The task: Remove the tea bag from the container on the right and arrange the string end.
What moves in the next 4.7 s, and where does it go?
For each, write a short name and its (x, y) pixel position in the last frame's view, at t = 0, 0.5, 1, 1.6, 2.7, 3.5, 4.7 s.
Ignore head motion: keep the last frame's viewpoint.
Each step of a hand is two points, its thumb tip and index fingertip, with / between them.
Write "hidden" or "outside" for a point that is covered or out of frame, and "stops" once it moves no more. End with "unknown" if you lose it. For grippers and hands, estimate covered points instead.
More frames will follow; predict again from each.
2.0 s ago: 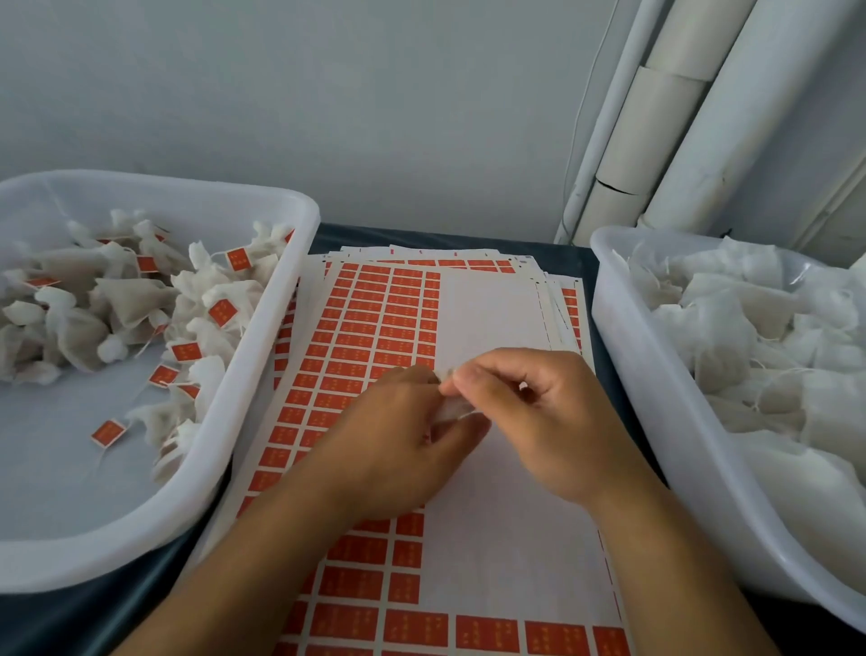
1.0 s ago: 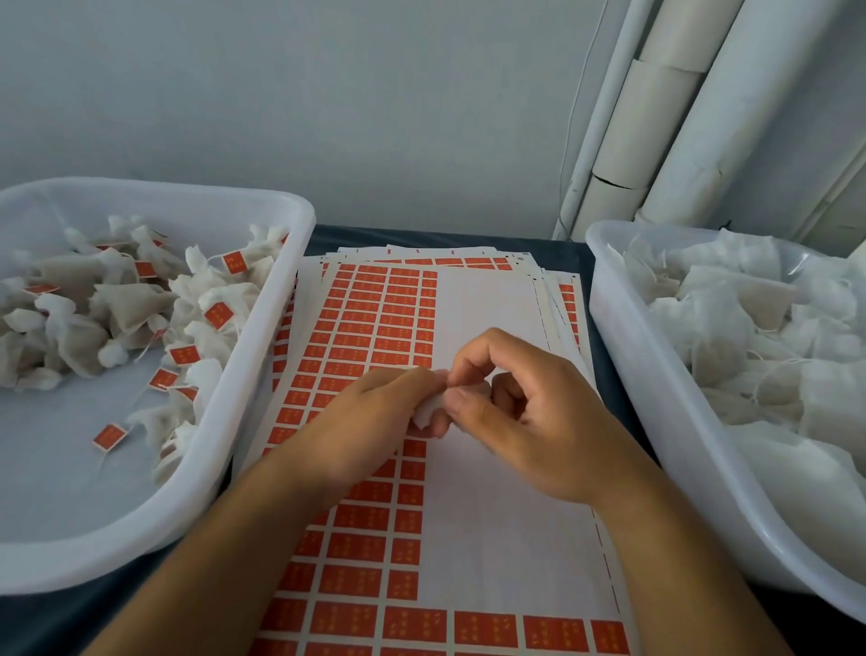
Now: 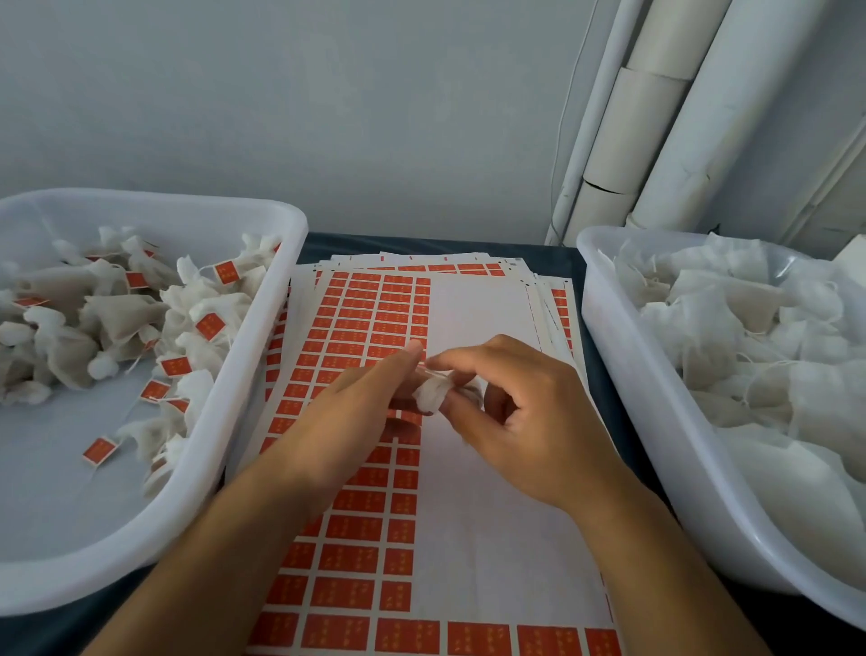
white tea bag with string: (444, 396) (443, 400) (439, 403) (434, 403) (465, 387) (456, 409) (453, 398)
left hand: (419, 344)/(438, 378) (418, 338)/(442, 369) (425, 333)/(439, 388) (412, 367)/(436, 385) (455, 368)/(473, 379) (456, 364)/(443, 359) (435, 371)/(424, 374)
right hand: (432, 397)/(429, 362) (430, 400)/(436, 353) (432, 399)/(429, 373) (426, 395)/(424, 367) (465, 349)/(452, 354) (464, 359)/(435, 369) (451, 356)/(449, 363)

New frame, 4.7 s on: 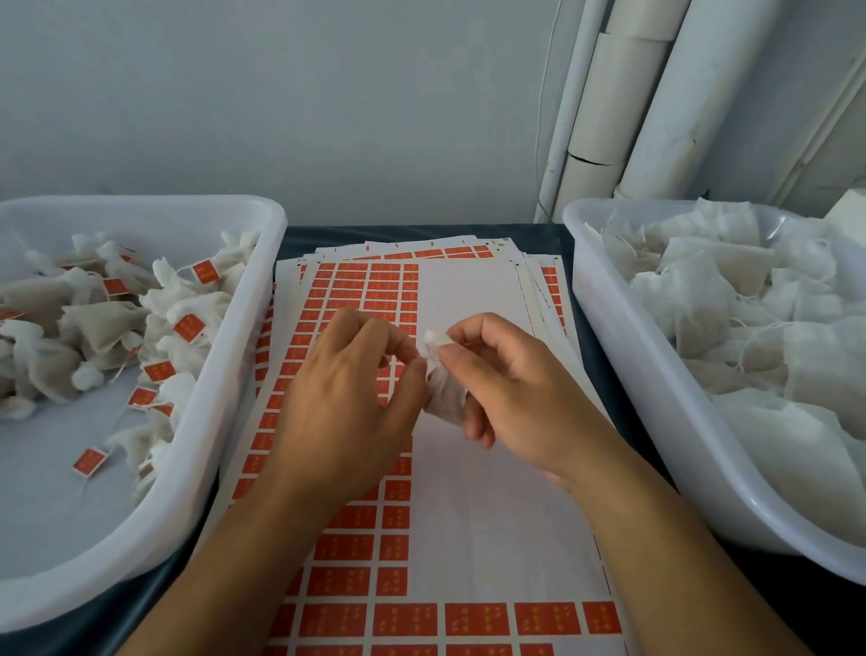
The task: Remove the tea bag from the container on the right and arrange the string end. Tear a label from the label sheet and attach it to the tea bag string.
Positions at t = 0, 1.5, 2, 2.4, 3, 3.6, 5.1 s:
small red label: (585, 618) (585, 618) (585, 618) (585, 618) (572, 590) hidden (455, 310)
left hand: (424, 357)/(412, 360) (406, 376)/(397, 346) outside/(610, 596) outside/(610, 647) outside/(601, 591) (583, 568)/(571, 589) (418, 362)/(425, 365)
right hand: (438, 341)/(437, 347) (509, 408)/(511, 366) (622, 558)/(608, 513) (632, 565)/(626, 540) (626, 590)/(612, 505) (612, 571)/(625, 540) (477, 309)/(478, 319)

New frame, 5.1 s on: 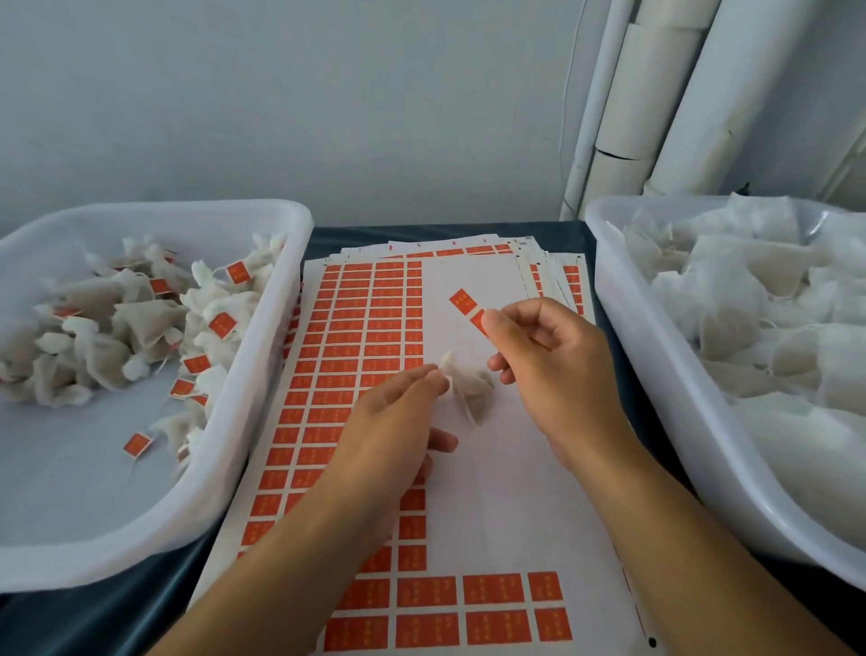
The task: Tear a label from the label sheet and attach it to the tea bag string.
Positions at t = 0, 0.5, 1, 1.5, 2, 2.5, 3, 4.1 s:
white tea bag with string: (467, 385) (467, 385) (461, 360) (452, 463) (456, 476) (453, 469) (454, 473) (443, 470)
small red label: (471, 310) (473, 314) (483, 311) (465, 344) (457, 364) (443, 358) (445, 367) (469, 366)
left hand: (432, 360)/(440, 363) (431, 330)/(437, 346) (450, 312)/(452, 297) (452, 382)/(478, 344) (467, 390)/(483, 331) (450, 360)/(450, 294) (461, 365)/(456, 308) (462, 356)/(459, 356)
right hand: (490, 309)/(491, 319) (486, 319)/(492, 324) (493, 318)/(501, 319) (482, 336)/(489, 312) (458, 356)/(478, 329) (458, 350)/(464, 326) (457, 355)/(457, 356) (466, 339)/(477, 316)

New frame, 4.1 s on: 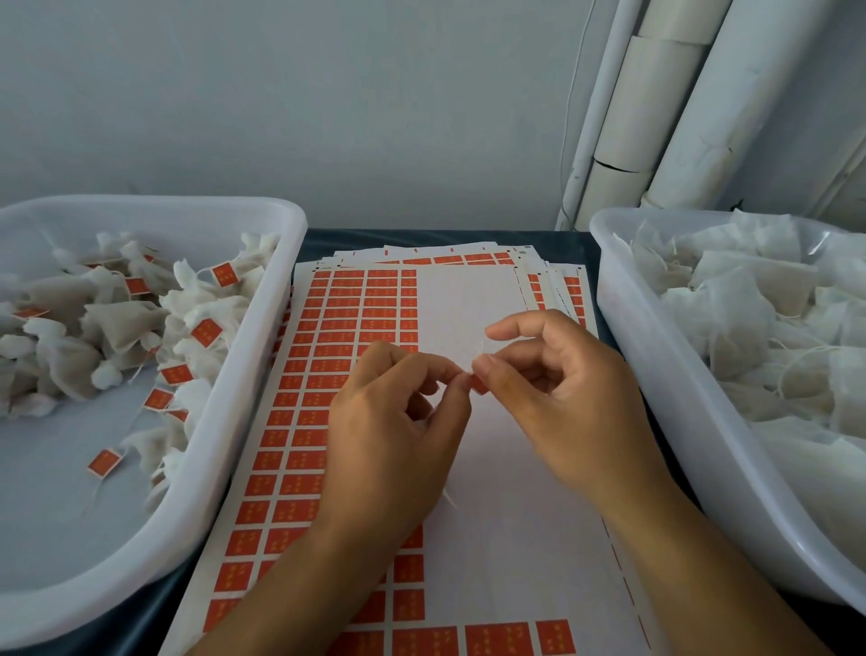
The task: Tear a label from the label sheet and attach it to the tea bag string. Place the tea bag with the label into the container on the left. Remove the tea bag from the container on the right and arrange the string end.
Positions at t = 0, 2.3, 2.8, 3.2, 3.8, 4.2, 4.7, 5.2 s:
white tea bag with string: (445, 494) (81, 545) stops
small red label: (474, 381) (158, 477) stops
white tea bag with string: (719, 319) (719, 319) (718, 321) (712, 313) (765, 238) (408, 274) (389, 352) (396, 357)
left hand: (471, 373)/(467, 373) (426, 366)/(420, 382) (438, 356)/(431, 356) (437, 358)/(429, 358) (439, 358)/(431, 356) (363, 315)/(405, 295) (379, 323)/(375, 314) (374, 331)/(366, 345)
right hand: (477, 355)/(488, 331) (257, 304)/(267, 290) (712, 322)/(730, 303) (699, 292)/(704, 292) (811, 213)/(789, 201) (496, 244)/(435, 232) (426, 338)/(414, 295) (474, 323)/(449, 316)

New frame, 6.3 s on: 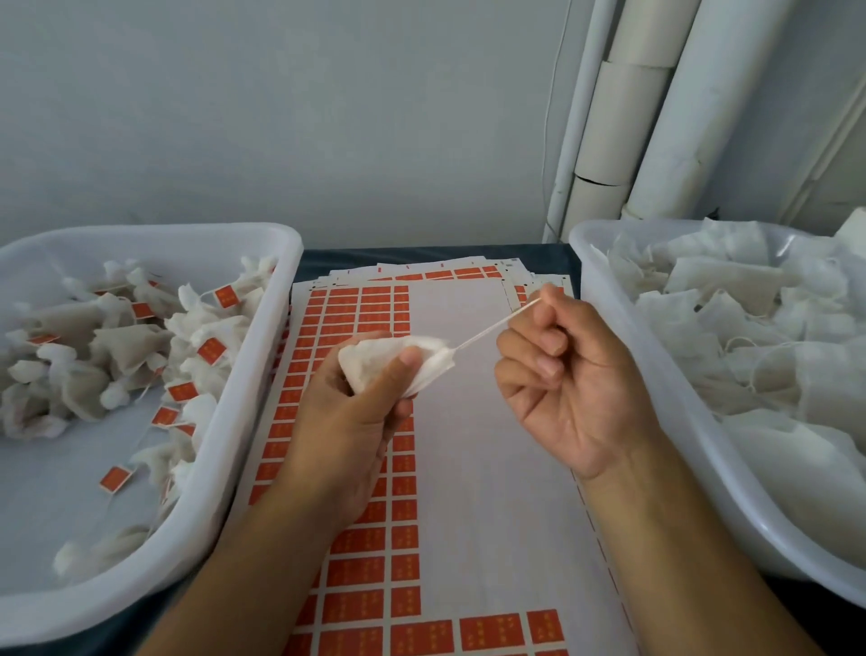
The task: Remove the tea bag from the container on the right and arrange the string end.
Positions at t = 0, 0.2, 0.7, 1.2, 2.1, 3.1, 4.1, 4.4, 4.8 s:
white tea bag with string: (396, 364) (406, 373) (424, 374) (450, 394) (385, 375) (417, 404) (434, 405) (458, 442) (448, 438)
left hand: (414, 356)/(390, 328) (435, 366)/(408, 326) (412, 358)/(431, 360) (442, 365)/(398, 329) (375, 345)/(425, 364) (466, 437)/(430, 466) (470, 417)/(439, 445) (454, 398)/(475, 440) (425, 376)/(457, 425)
right hand: (536, 288)/(539, 323) (531, 276)/(514, 308) (542, 275)/(528, 299) (522, 278)/(502, 310) (413, 385)/(410, 410) (428, 383)/(428, 403) (454, 350)/(447, 383) (432, 381)/(426, 400) (432, 382)/(432, 376)

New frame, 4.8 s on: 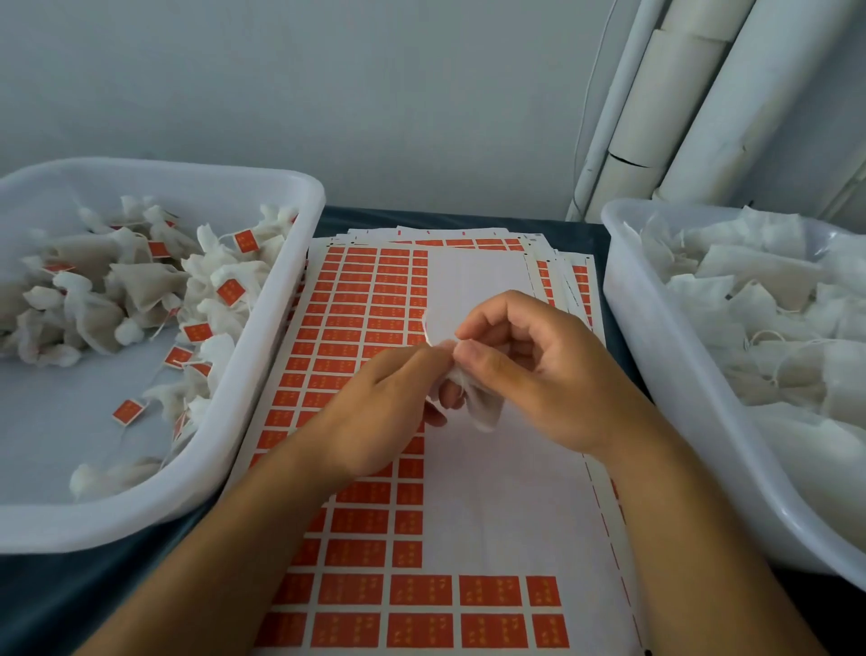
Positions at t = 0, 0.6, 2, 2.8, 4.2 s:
white tea bag with string: (472, 396) (452, 379) (462, 351) (459, 365) (445, 341)
left hand: (448, 336)/(474, 390) (417, 317)/(439, 367) (453, 313)/(455, 324) (450, 331)/(439, 316) (418, 315)/(434, 321)
right hand: (458, 342)/(456, 337) (425, 390)/(414, 355) (467, 310)/(449, 320) (449, 327)/(435, 328) (419, 356)/(447, 318)

